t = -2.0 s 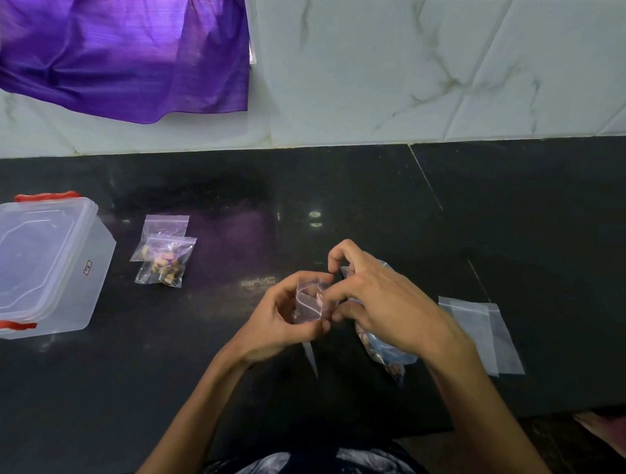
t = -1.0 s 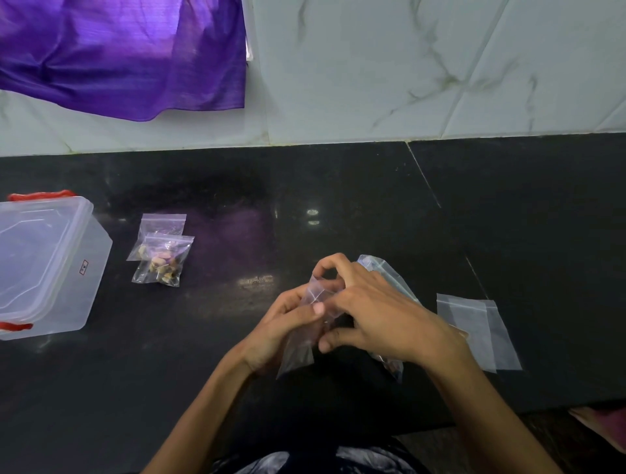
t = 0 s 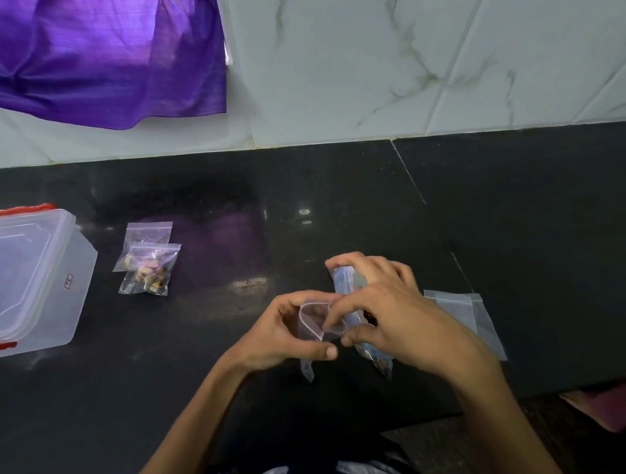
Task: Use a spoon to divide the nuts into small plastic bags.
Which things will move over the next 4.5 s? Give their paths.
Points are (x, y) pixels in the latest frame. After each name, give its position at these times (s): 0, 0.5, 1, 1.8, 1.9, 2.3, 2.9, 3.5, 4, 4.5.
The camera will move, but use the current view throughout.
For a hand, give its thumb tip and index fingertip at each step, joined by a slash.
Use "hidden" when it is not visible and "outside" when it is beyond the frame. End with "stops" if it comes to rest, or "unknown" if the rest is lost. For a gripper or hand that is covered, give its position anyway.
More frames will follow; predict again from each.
small clear zip bag: (317, 330) (317, 318) (321, 312) (331, 304) (331, 303) (324, 305) (333, 297) (329, 292) (333, 319) (331, 322)
beige spoon: hidden (402, 313) (409, 287) (388, 297) (386, 298) (393, 303) (405, 289) (395, 268) (396, 304) (391, 307)
left hand: (341, 344)/(353, 294) (342, 352)/(332, 283) (342, 336)/(329, 294) (353, 323)/(346, 286) (354, 322)/(345, 286) (346, 320)/(335, 281) (355, 314)/(343, 257) (351, 305)/(330, 253) (355, 334)/(338, 296) (352, 339)/(336, 299)
right hand: (333, 342)/(319, 331) (416, 321)/(421, 285) (415, 280)/(408, 278) (403, 297)/(390, 297) (401, 298)/(387, 299) (417, 314)/(403, 309) (441, 296)/(422, 296) (427, 293)/(413, 275) (404, 311)/(396, 309) (407, 307)/(394, 305)

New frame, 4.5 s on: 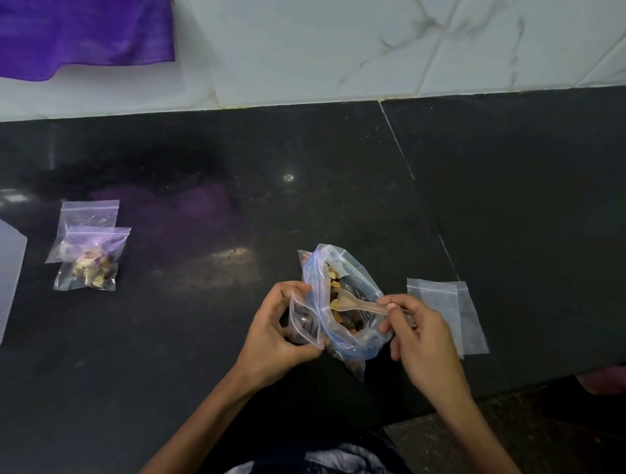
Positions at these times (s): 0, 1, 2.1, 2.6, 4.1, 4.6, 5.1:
beige spoon: (370, 307) (389, 319) (396, 296) (367, 306) (387, 328) (358, 335) (335, 329)
left hand: (326, 341)/(310, 294) (328, 334)/(307, 290) (330, 335)/(312, 286) (334, 335)/(320, 293) (338, 349)/(316, 293) stops
right hand: (388, 304)/(374, 302) (420, 330)/(400, 324) (407, 311)/(399, 297) (387, 321)/(371, 308) (414, 338)/(397, 333) (379, 357)/(361, 342) (351, 383)/(342, 355)

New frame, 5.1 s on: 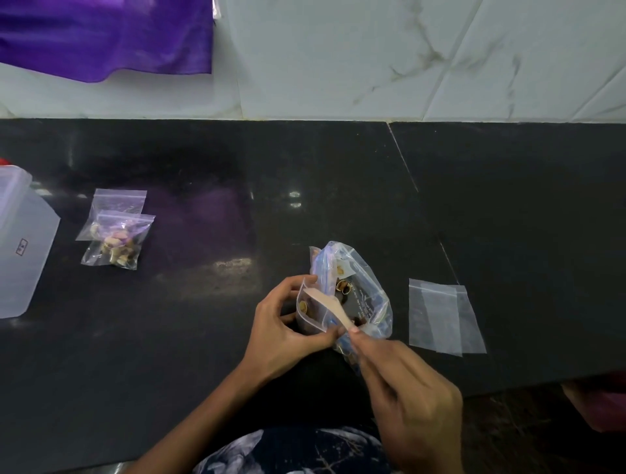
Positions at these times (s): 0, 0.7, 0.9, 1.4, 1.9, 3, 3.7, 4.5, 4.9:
small clear zip bag: (312, 312) (296, 306) (277, 291) (226, 331) (169, 350) (123, 279) (109, 264) stops
beige spoon: (340, 314) (384, 313) (389, 314) stops
left hand: (341, 328)/(319, 279) (335, 320)/(310, 288) (318, 293)/(289, 283) (210, 302)/(228, 295) (145, 315)/(146, 330) (75, 266)/(89, 288) (65, 261)/(67, 271) (227, 277)/(220, 293) (307, 279)/(297, 294)
right hand: (357, 348)/(349, 324) (384, 317)/(429, 272) (283, 352)/(299, 286) (225, 299)/(218, 299) (163, 308)/(153, 319) (140, 243)/(135, 264) (118, 235)/(136, 236) (337, 272)/(331, 279) (456, 295)/(465, 295)

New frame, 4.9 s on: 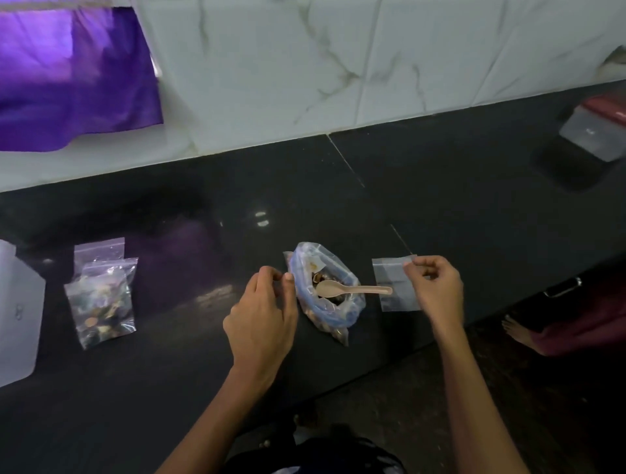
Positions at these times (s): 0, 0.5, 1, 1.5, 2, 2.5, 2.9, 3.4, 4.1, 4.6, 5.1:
small clear zip bag: (411, 282) (410, 279) (422, 236) (306, 294) (265, 279) (262, 261) (272, 283) (270, 291) (268, 294) (278, 290) (288, 292)
beige spoon: (353, 289) (353, 289) (353, 289) (353, 289) (353, 289) (353, 289) (353, 289) (353, 289) (353, 289) (347, 288) (329, 262)
left hand: (286, 272)/(281, 288) (304, 258)/(297, 271) (317, 256)/(311, 272) (297, 260)/(282, 240) (265, 252)/(244, 251) (274, 268)/(286, 271) (264, 280)/(280, 279) (263, 284)/(263, 299) (300, 304)/(278, 261) (311, 292)/(282, 263) (316, 296)/(293, 272)
right hand: (407, 261)/(414, 259) (406, 274)/(421, 274) (428, 238)/(424, 231) (299, 278)/(303, 264) (286, 260)/(282, 258) (263, 284)/(266, 287) (270, 283)/(273, 288) (291, 281)/(283, 291) (280, 284)/(270, 279) (356, 284)/(369, 268) (335, 271)/(327, 258)

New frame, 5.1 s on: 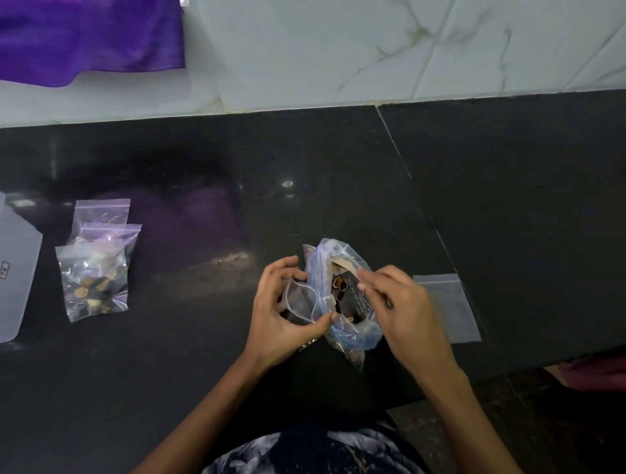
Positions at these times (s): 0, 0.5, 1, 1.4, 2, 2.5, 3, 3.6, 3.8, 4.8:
small clear zip bag: (300, 302) (298, 306) (297, 308) (298, 309) (297, 307) (309, 302) (305, 304) (304, 305) (298, 314) (297, 326)
beige spoon: (356, 273) (375, 283) (373, 281) (364, 305) (373, 306) (375, 292) (331, 293) (361, 284) (345, 287) (364, 306)
left hand: (334, 314)/(311, 277) (331, 314)/(307, 280) (330, 314)/(307, 283) (330, 314)/(307, 286) (331, 315)/(305, 278) (342, 306)/(315, 255) (338, 303)/(313, 251) (334, 299)/(303, 246) (334, 317)/(303, 262) (341, 337)/(308, 273)
right hand: (362, 285)/(355, 267) (389, 280)/(378, 278) (387, 313)/(381, 286) (376, 298)/(363, 295) (394, 308)/(380, 303) (403, 295)/(385, 287) (349, 326)/(342, 297) (375, 296)/(368, 281) (361, 302)/(349, 285) (383, 302)/(371, 299)

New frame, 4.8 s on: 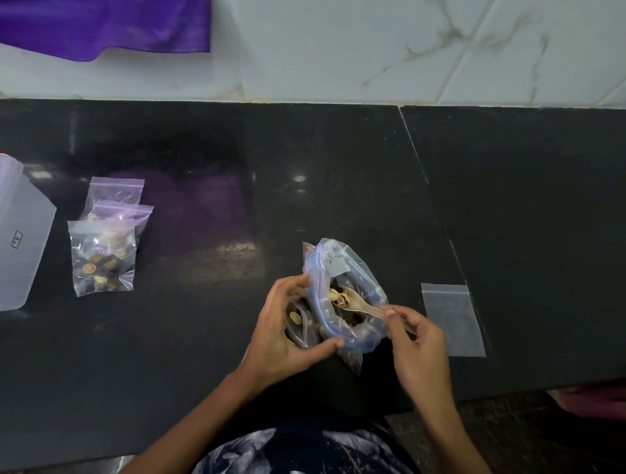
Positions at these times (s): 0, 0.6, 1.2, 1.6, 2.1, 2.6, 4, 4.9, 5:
small clear zip bag: (300, 324) (309, 304) (313, 297) (311, 298) (309, 294) (316, 307) (309, 326) (303, 314) (299, 312)
beige spoon: (370, 310) (379, 303) (376, 287) (369, 295) (368, 295) (370, 290) (354, 298) (357, 306) (362, 304)
left hand: (343, 339)/(316, 271) (348, 309)/(301, 236) (341, 301)/(299, 221) (335, 300)/(301, 224) (332, 289)/(306, 226) (336, 301)/(337, 252) (321, 313)/(333, 259) (329, 313)/(312, 290) (327, 312)/(307, 288)
right hand: (389, 307)/(376, 303) (406, 305)/(390, 299) (395, 317)/(390, 289) (381, 305)/(375, 290) (377, 303)/(372, 290) (379, 303)/(377, 289) (365, 301)/(357, 290) (366, 303)/(356, 301) (376, 303)/(366, 300)

